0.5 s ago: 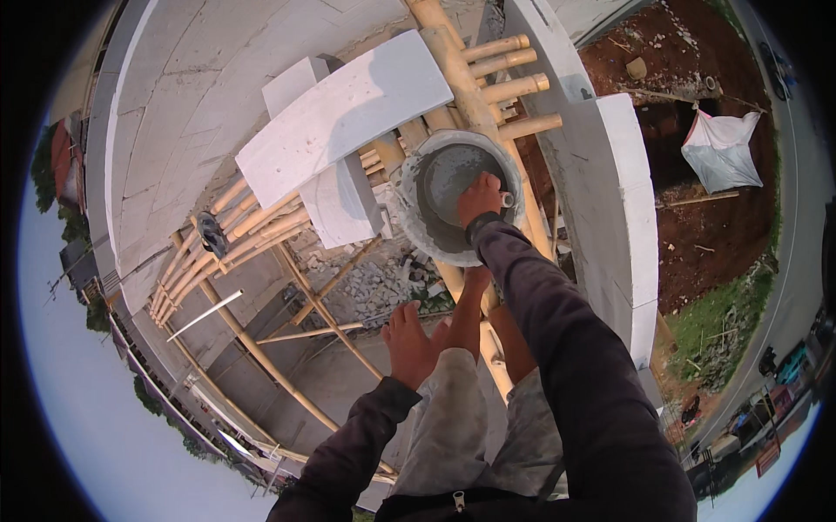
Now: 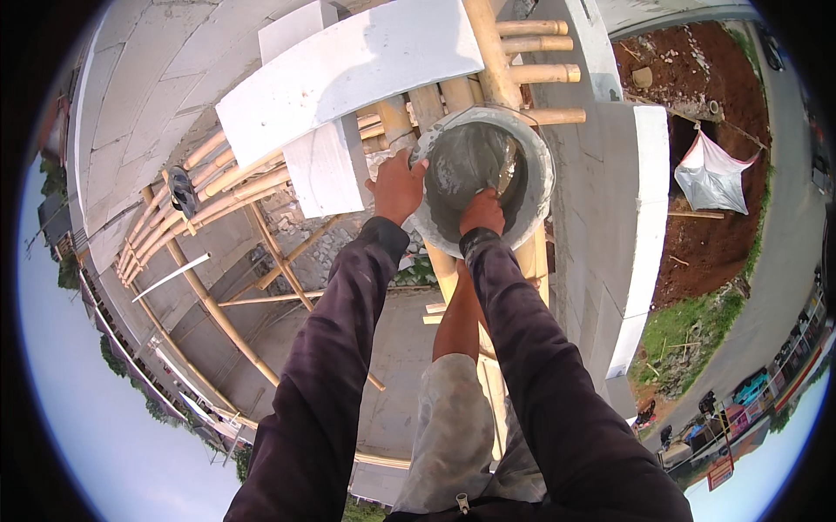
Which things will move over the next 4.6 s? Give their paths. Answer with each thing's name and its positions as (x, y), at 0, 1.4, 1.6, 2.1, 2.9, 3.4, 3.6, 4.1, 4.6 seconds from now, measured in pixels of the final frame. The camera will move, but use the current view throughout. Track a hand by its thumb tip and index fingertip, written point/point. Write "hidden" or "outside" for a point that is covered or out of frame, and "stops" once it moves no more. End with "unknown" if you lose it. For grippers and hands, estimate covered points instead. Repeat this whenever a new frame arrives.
mortar-stained bucket: (481, 181) (566, 323) (568, 326) (555, 328) (553, 319) (559, 293) (565, 291) (567, 281) (549, 251)
metal masonry trowel: (499, 176) (555, 330) (561, 336) (606, 373) (627, 313) (565, 316) (563, 309) (634, 304) (637, 256)
left hand: (425, 164)/(407, 154) (545, 322)/(559, 294) (549, 327)/(557, 304) (533, 327)/(544, 304) (525, 324)/(519, 319) (527, 300)/(543, 259) (536, 297)/(545, 261) (541, 286)/(540, 283) (517, 262)/(513, 254)
right hand: (476, 202)/(486, 199) (539, 357)/(537, 355) (541, 365)/(540, 362) (581, 384)/(583, 387) (607, 328)/(614, 330) (556, 340)/(563, 337) (559, 332)/(561, 330) (611, 326)/(618, 328) (615, 275)/(622, 278)

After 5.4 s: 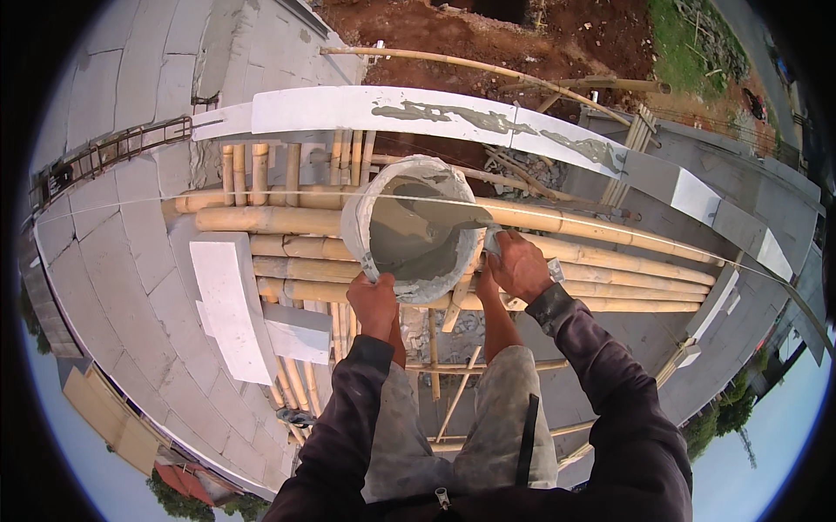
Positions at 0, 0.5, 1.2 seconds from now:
mortar-stained bucket: (411, 228) (474, 229) (475, 229)
metal masonry trowel: (461, 215) (526, 220) (515, 218)
left hand: (386, 275)/(386, 274) (436, 267)/(398, 231) (447, 269)/(415, 234)
right hand: (494, 255)/(501, 242) (542, 266)/(551, 260) (535, 255)/(542, 248)

